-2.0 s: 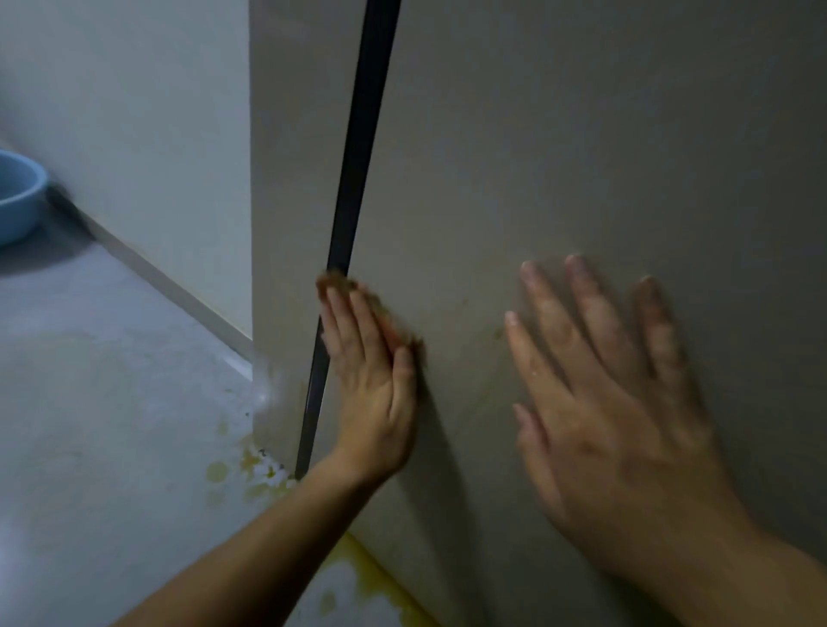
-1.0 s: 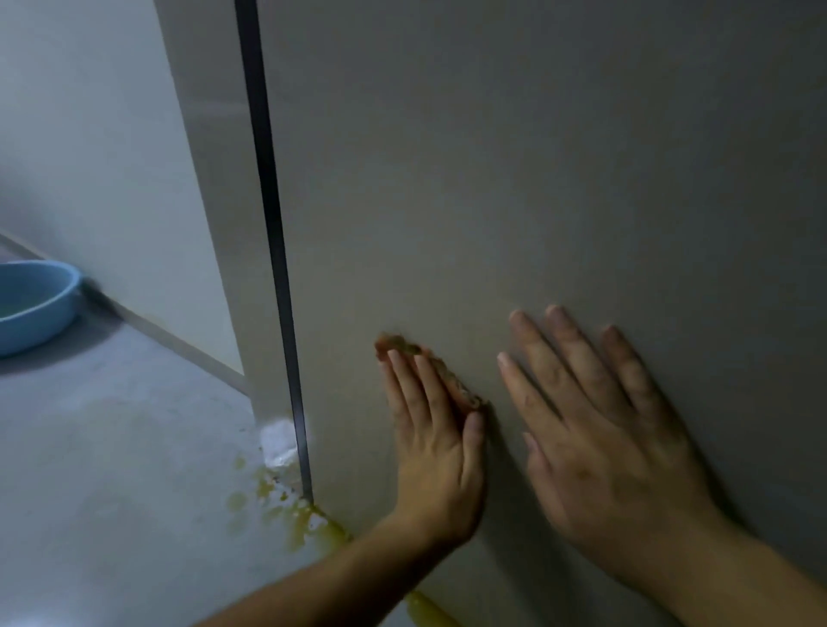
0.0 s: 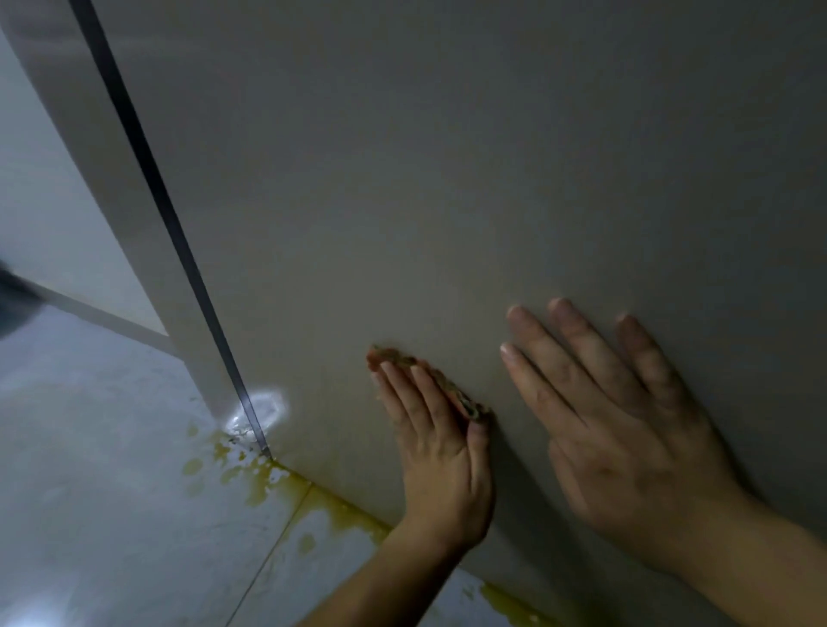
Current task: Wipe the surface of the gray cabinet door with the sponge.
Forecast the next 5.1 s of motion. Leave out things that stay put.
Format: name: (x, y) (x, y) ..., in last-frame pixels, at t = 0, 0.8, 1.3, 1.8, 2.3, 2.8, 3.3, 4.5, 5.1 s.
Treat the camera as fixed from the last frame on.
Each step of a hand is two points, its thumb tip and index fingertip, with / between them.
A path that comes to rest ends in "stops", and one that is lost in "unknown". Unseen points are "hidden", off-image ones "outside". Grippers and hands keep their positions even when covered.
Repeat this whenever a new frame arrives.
orange sponge with green scouring side: (426, 376) (550, 388) (667, 453) (704, 367) (349, 275) (197, 290) (197, 356) (167, 289) (223, 378)
left hand: (465, 406)/(404, 360) (602, 435)/(534, 366) (713, 505)/(647, 423) (751, 435)/(721, 340) (394, 291)/(323, 262) (230, 304)/(183, 281) (218, 369)/(192, 352) (179, 307)/(162, 287) (242, 381)/(212, 372)
right hand: (558, 400)/(523, 317) (749, 405)/(733, 306) outside/(806, 380) outside (612, 431)/(594, 347) (308, 405)/(288, 348) (240, 390)/(222, 339) (247, 389)/(234, 337) (285, 410)/(259, 360)

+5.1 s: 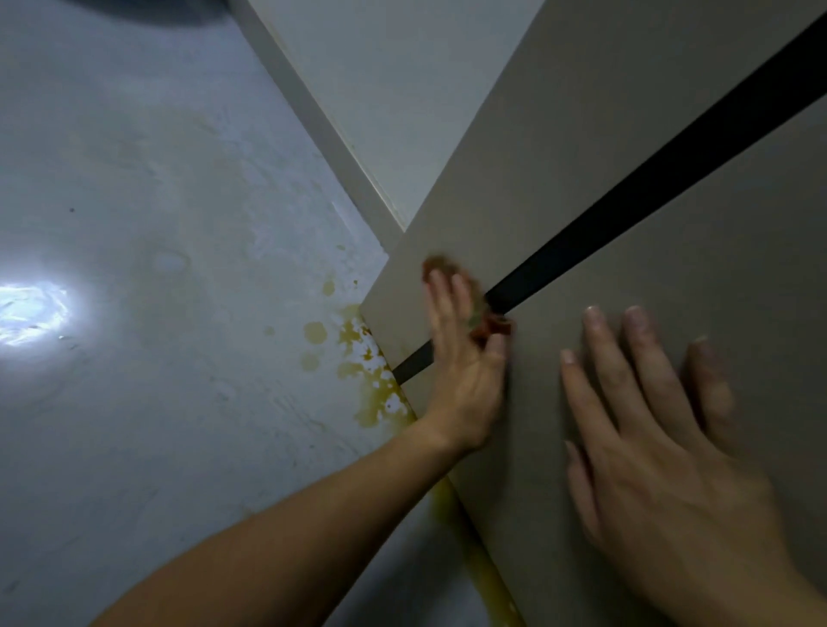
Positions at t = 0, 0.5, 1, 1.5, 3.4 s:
orange sponge with green scouring side: (465, 296) (483, 327) (415, 368) (418, 370) (433, 422)
left hand: (494, 323)/(451, 274) (508, 362)/(469, 309) (431, 374)/(410, 368) (440, 362)/(407, 355) (449, 421)/(438, 422)
right hand: (582, 442)/(588, 340) (610, 467)/(616, 369) (583, 475)/(592, 386) (604, 489)/(604, 397) outside/(751, 526)

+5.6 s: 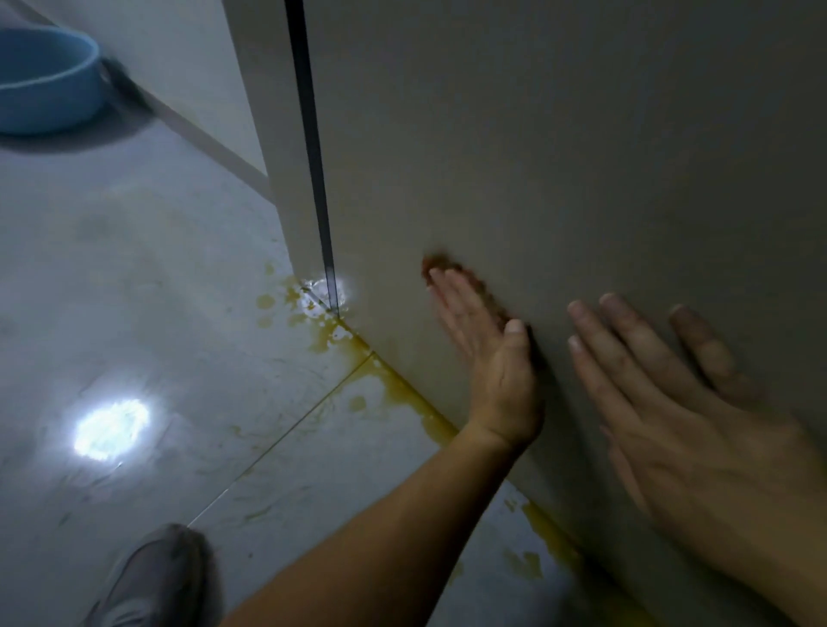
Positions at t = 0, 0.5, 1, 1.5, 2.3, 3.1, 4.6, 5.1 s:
orange sponge with green scouring side: hidden (425, 375) (473, 323) (594, 195) (526, 212) hidden outside outside
right hand: (620, 403)/(590, 312) (576, 415)/(551, 337) (555, 407)/(536, 339) outside/(816, 307) outside (666, 488)/(635, 400) outside outside

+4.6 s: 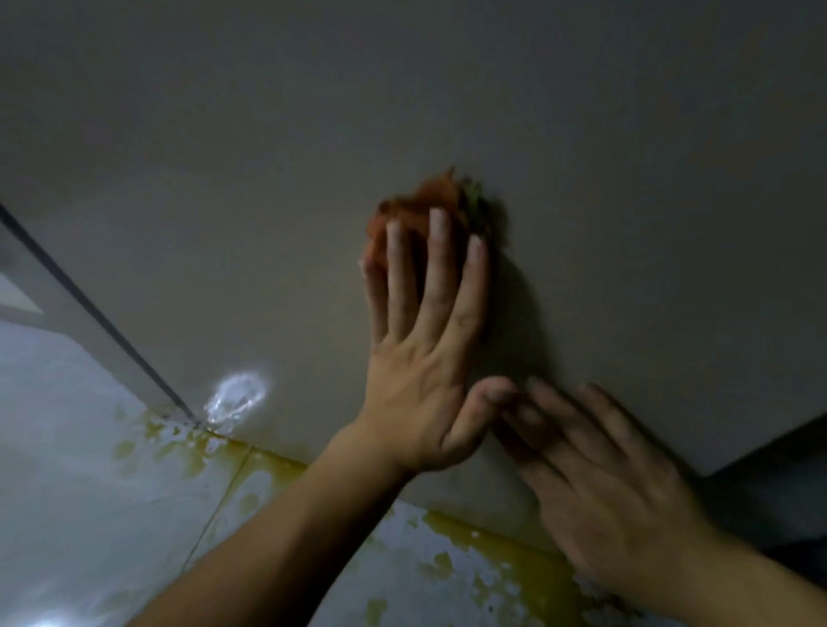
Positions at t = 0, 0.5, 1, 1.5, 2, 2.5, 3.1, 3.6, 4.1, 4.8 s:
orange sponge with green scouring side: (429, 226) (453, 240) (553, 361) (602, 428) (561, 511) (551, 530) (517, 532) (501, 492) (488, 401) (404, 350)
left hand: (500, 361)/(459, 236) (430, 332)/(434, 221) (361, 332)/(399, 248) (337, 353)/(393, 244) (371, 398)/(405, 316) (390, 432)/(433, 371) (367, 419)/(413, 363) (343, 406)/(394, 353) (269, 365)/(305, 298) (241, 369)/(284, 314)
right hand: (544, 457)/(502, 394) (478, 405)/(446, 311) (468, 381)/(570, 342) (556, 400)/(649, 437) (535, 480)/(580, 518) (550, 505)/(571, 538) (515, 506)/(537, 531) (479, 461)/(528, 495) (429, 374)/(510, 394) (339, 351)/(405, 340)

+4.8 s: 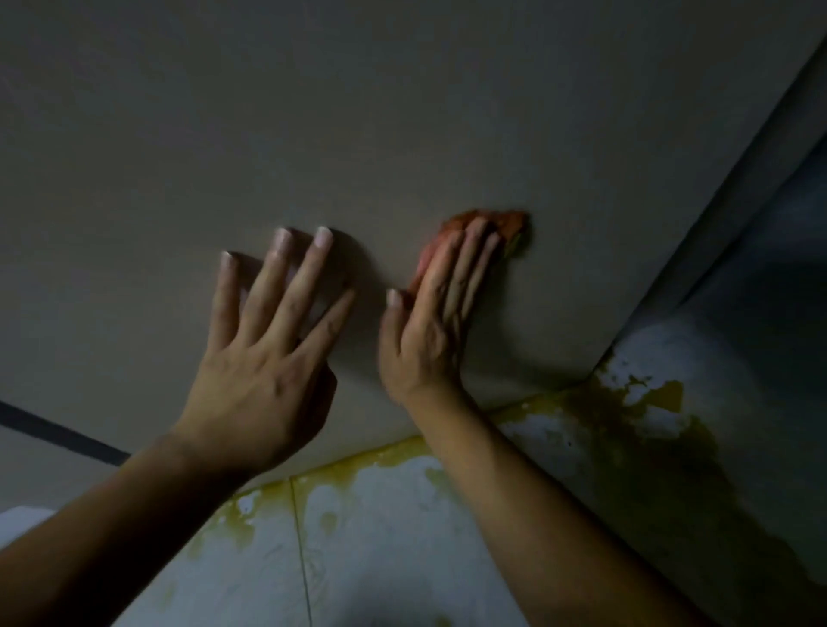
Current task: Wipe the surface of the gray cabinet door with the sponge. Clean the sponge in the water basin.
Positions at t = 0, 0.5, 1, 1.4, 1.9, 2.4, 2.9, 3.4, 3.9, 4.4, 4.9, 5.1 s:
orange sponge with green scouring side: (468, 242) (529, 379) (463, 375) (418, 296) (334, 290) (444, 340) (385, 432) (274, 375) outside hidden hidden hidden
left hand: (317, 354)/(341, 266) (367, 383)/(390, 309) (290, 403)/(301, 328) (274, 397)/(260, 308) (251, 407)/(217, 318) (293, 429)/(289, 346) (274, 442)/(282, 363) (182, 456)/(177, 397) outside unknown
right hand: (399, 285)/(465, 232) (503, 367)/(536, 375) (421, 391)/(473, 366) (375, 361)/(383, 297) (343, 344)/(294, 301) (404, 390)/(423, 339) (400, 421)/(376, 432) (290, 355)/(273, 361) outside unknown

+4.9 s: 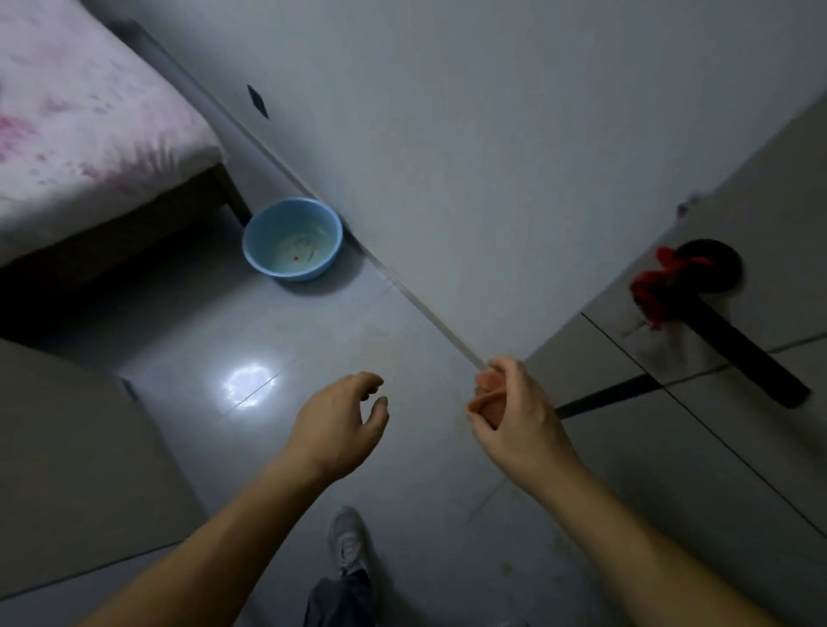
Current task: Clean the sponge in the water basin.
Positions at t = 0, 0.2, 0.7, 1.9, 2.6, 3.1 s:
orange sponge with green scouring side: (490, 398) (402, 339) (325, 225) (319, 254) (319, 263) (323, 264)
left hand: (384, 393)/(380, 374) (305, 331)/(307, 315) (234, 220)/(235, 213) (309, 250)/(311, 257) (316, 256)/(314, 254) (322, 258)/(317, 255)
right hand: (468, 412)/(483, 365) (393, 359)/(393, 322) (323, 237)/(323, 206) (320, 259)/(315, 258) (322, 267)/(330, 267) (326, 267)/(331, 264)

